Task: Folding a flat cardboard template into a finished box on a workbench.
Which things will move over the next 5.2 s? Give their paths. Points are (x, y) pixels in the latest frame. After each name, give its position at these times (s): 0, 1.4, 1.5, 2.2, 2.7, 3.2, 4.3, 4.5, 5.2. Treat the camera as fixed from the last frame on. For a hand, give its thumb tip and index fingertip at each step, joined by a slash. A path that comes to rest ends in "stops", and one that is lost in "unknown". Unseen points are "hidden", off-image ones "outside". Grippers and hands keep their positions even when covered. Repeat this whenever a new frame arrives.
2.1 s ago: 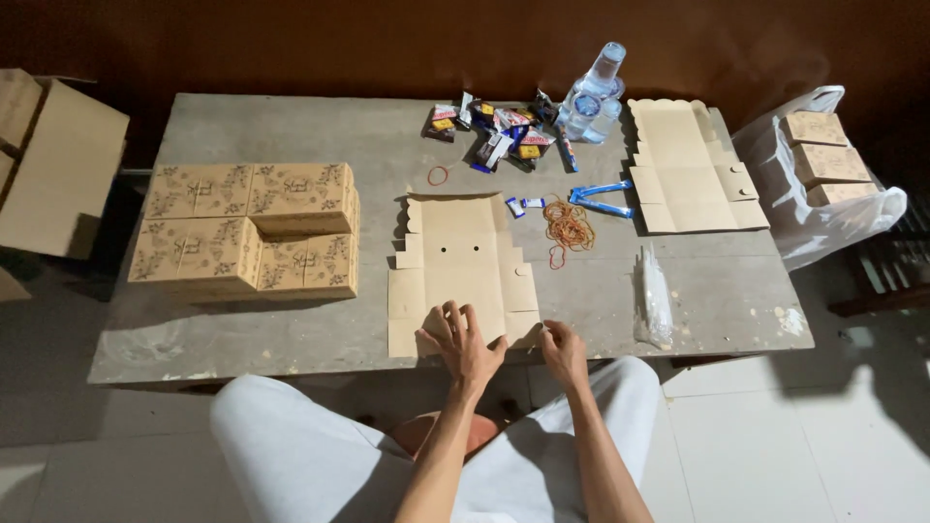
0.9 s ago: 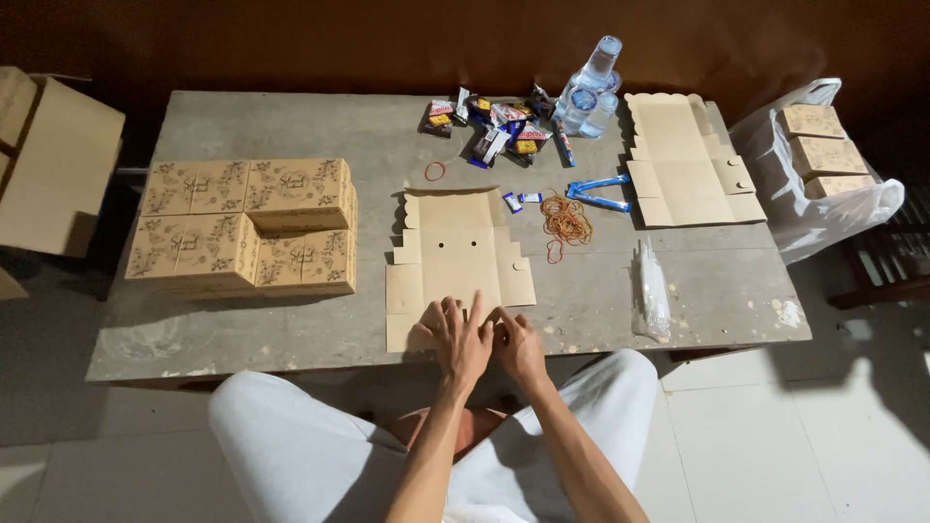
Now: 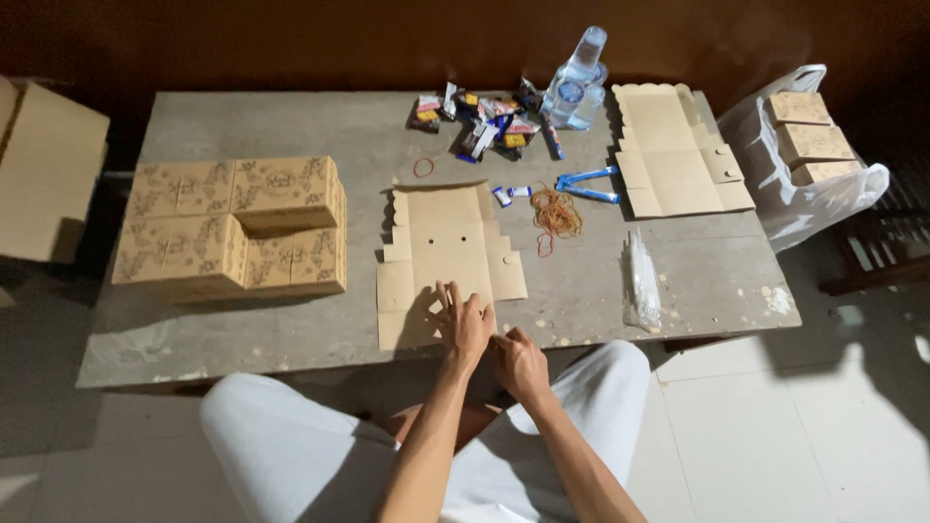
left hand: (491, 309)/(479, 305) (470, 314)/(463, 258) (467, 315)/(469, 260) (478, 317)/(468, 284) (472, 314)/(467, 284) (448, 329)/(448, 308) (426, 369)/(428, 345) (427, 371)/(426, 338) (422, 366)/(422, 333)
right hand: (494, 350)/(490, 343) (482, 300)/(483, 294) (481, 300)/(485, 287) (476, 295)/(480, 262) (480, 323)/(481, 313) (457, 323)/(450, 296) (445, 321)/(449, 304) (443, 329)/(440, 305) (435, 327)/(438, 308)

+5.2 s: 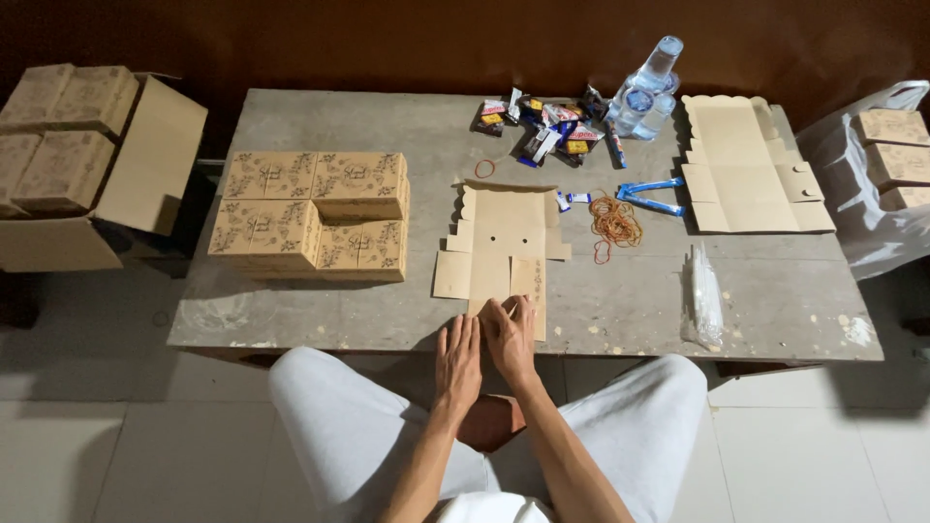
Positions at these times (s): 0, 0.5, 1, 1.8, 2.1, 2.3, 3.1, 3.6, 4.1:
left hand: (474, 355)/(476, 323) (479, 330)/(467, 318) (484, 328)/(461, 302) (475, 328)/(473, 300) (473, 305)/(473, 281) (475, 286)/(473, 265) (465, 328)/(469, 303) (470, 299)/(461, 279) (455, 300)/(466, 276)
right hand: (487, 320)/(491, 301) (487, 321)/(481, 287) (483, 323)/(479, 296) (490, 319)/(491, 294) (489, 321)/(491, 295) (491, 322)/(491, 296) (499, 316)/(499, 305) (491, 321)/(494, 308) (485, 320)/(477, 270)

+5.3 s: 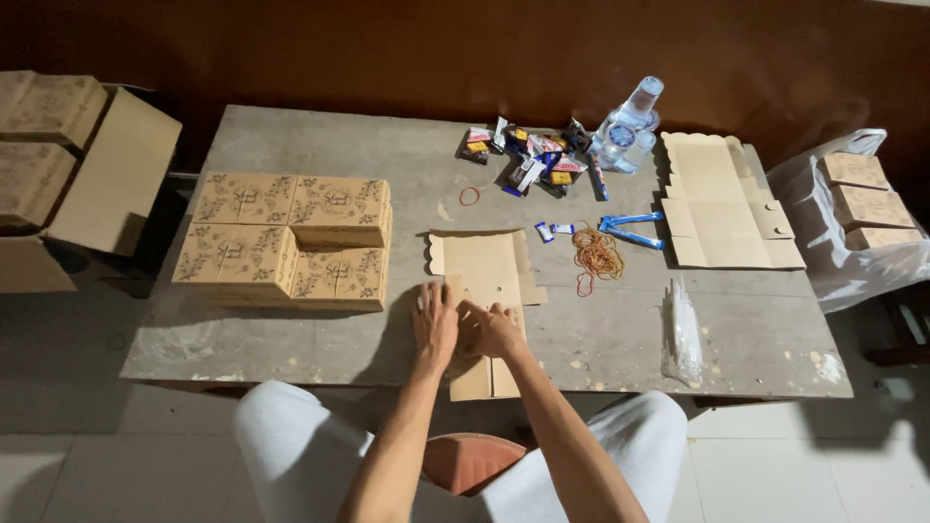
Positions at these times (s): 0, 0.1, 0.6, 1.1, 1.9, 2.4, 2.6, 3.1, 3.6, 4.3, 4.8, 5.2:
brown cardboard box template: (482, 312) (483, 312) (490, 307) (488, 306) (490, 304) (491, 306) (491, 305) (490, 305) (489, 298) (523, 317) (523, 323) (523, 327)
left hand: (450, 309)/(450, 288) (457, 316)/(460, 304) (514, 325)/(501, 289) (517, 326)/(516, 288) (508, 322)/(512, 287) (503, 322)/(509, 288) (501, 324)/(509, 289) (506, 315)/(502, 270) (462, 293)/(450, 273) (487, 369)/(496, 354) (459, 386)/(458, 380) (462, 371)/(462, 368)
right hand: (468, 355)/(465, 303) (471, 357)/(463, 305) (534, 320)/(549, 297) (539, 312)/(539, 297) (524, 315)/(523, 290) (519, 300)/(520, 274) (519, 308)/(518, 281) (515, 303)/(516, 305) (485, 282)/(499, 280) (512, 339)/(498, 304) (500, 343)/(502, 321) (497, 380)/(490, 359)

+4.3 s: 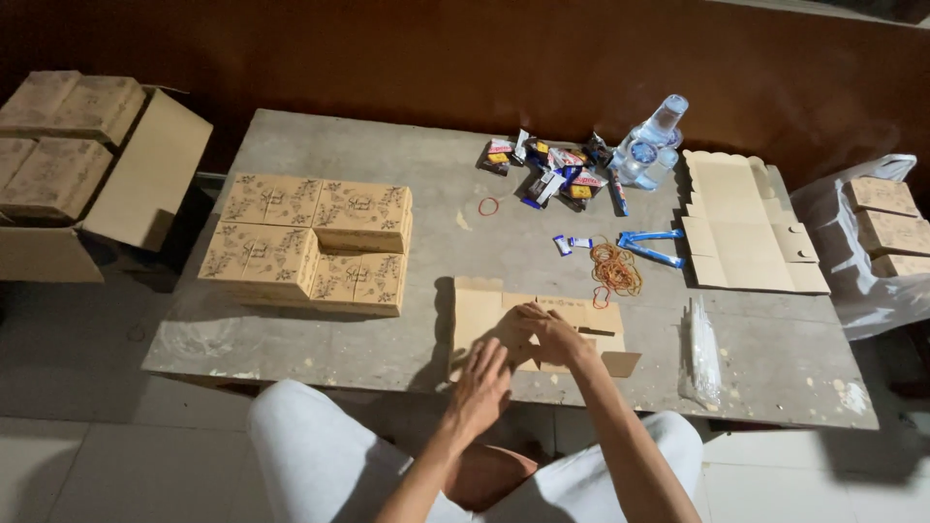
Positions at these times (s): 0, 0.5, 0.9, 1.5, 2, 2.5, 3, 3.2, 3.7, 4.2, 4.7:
left hand: (496, 384)/(506, 369) (468, 399)/(467, 393) (471, 384)/(472, 381) (479, 379)/(470, 380) (479, 384)/(468, 374) (453, 384)/(466, 375) (455, 382)/(465, 377) (463, 382)/(464, 375) (465, 351)/(469, 315) (454, 336)/(468, 301) (455, 346)/(468, 319)
right hand: (523, 354)/(510, 318) (511, 358)/(514, 336) (507, 395)/(500, 374) (500, 382)/(503, 376) (500, 380)/(500, 376) (496, 376)/(503, 371) (486, 385)/(502, 368) (500, 380)/(500, 370) (506, 360)/(494, 327) (503, 379)/(472, 291) (502, 377)/(476, 313)

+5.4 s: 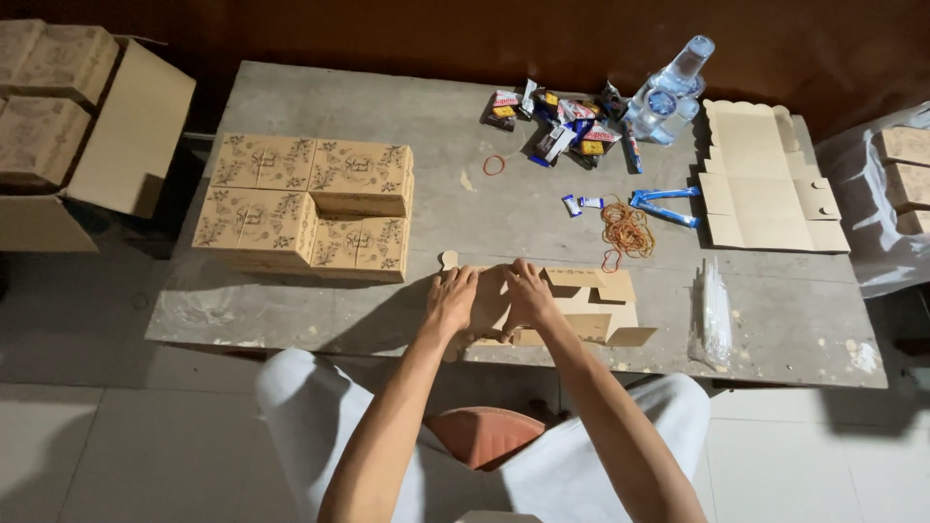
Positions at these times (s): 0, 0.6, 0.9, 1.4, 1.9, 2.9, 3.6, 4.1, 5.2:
left hand: (459, 318)/(475, 277) (462, 316)/(475, 270) (465, 297)/(462, 280) (450, 269)/(451, 261) (448, 283)/(455, 273) (435, 352)/(445, 327) (449, 346)/(445, 343) (450, 346)/(438, 328) (457, 348)/(447, 335)
right hand: (503, 334)/(501, 269) (503, 340)/(504, 271) (504, 341)/(505, 272) (505, 340)/(505, 272) (505, 341)/(506, 270) (503, 336)/(505, 272) (503, 340)/(506, 273) (503, 342)/(504, 280) (508, 333)/(462, 266)

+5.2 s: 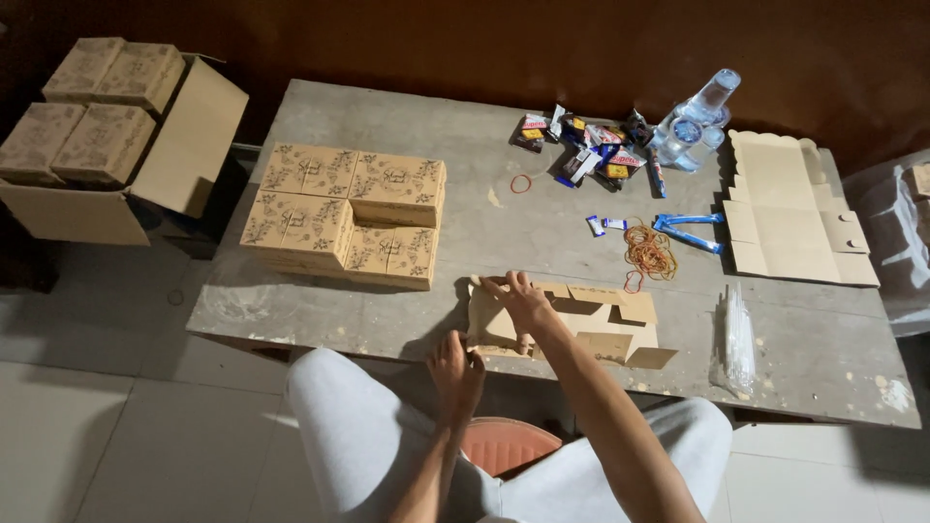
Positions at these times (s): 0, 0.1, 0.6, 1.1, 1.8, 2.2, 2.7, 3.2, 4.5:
brown cardboard box template: (562, 321) (562, 322) (569, 320) (568, 323) (569, 320) (571, 319) (571, 320) (569, 321) (549, 281)
left hand: (476, 354)/(467, 341) (475, 353)/(466, 339) (480, 359)/(481, 340) (483, 360)/(488, 341) (483, 351)/(474, 340) (472, 339)/(472, 325) (474, 307)/(482, 278) (484, 351)/(479, 335) (526, 388)/(526, 373)
right hand: (525, 345)/(484, 277) (526, 342)/(485, 282) (521, 353)/(493, 278) (520, 350)/(486, 285) (522, 339)/(493, 289) (525, 346)/(492, 289) (525, 327)/(493, 287) (526, 340)/(493, 288) (589, 275)/(586, 273)

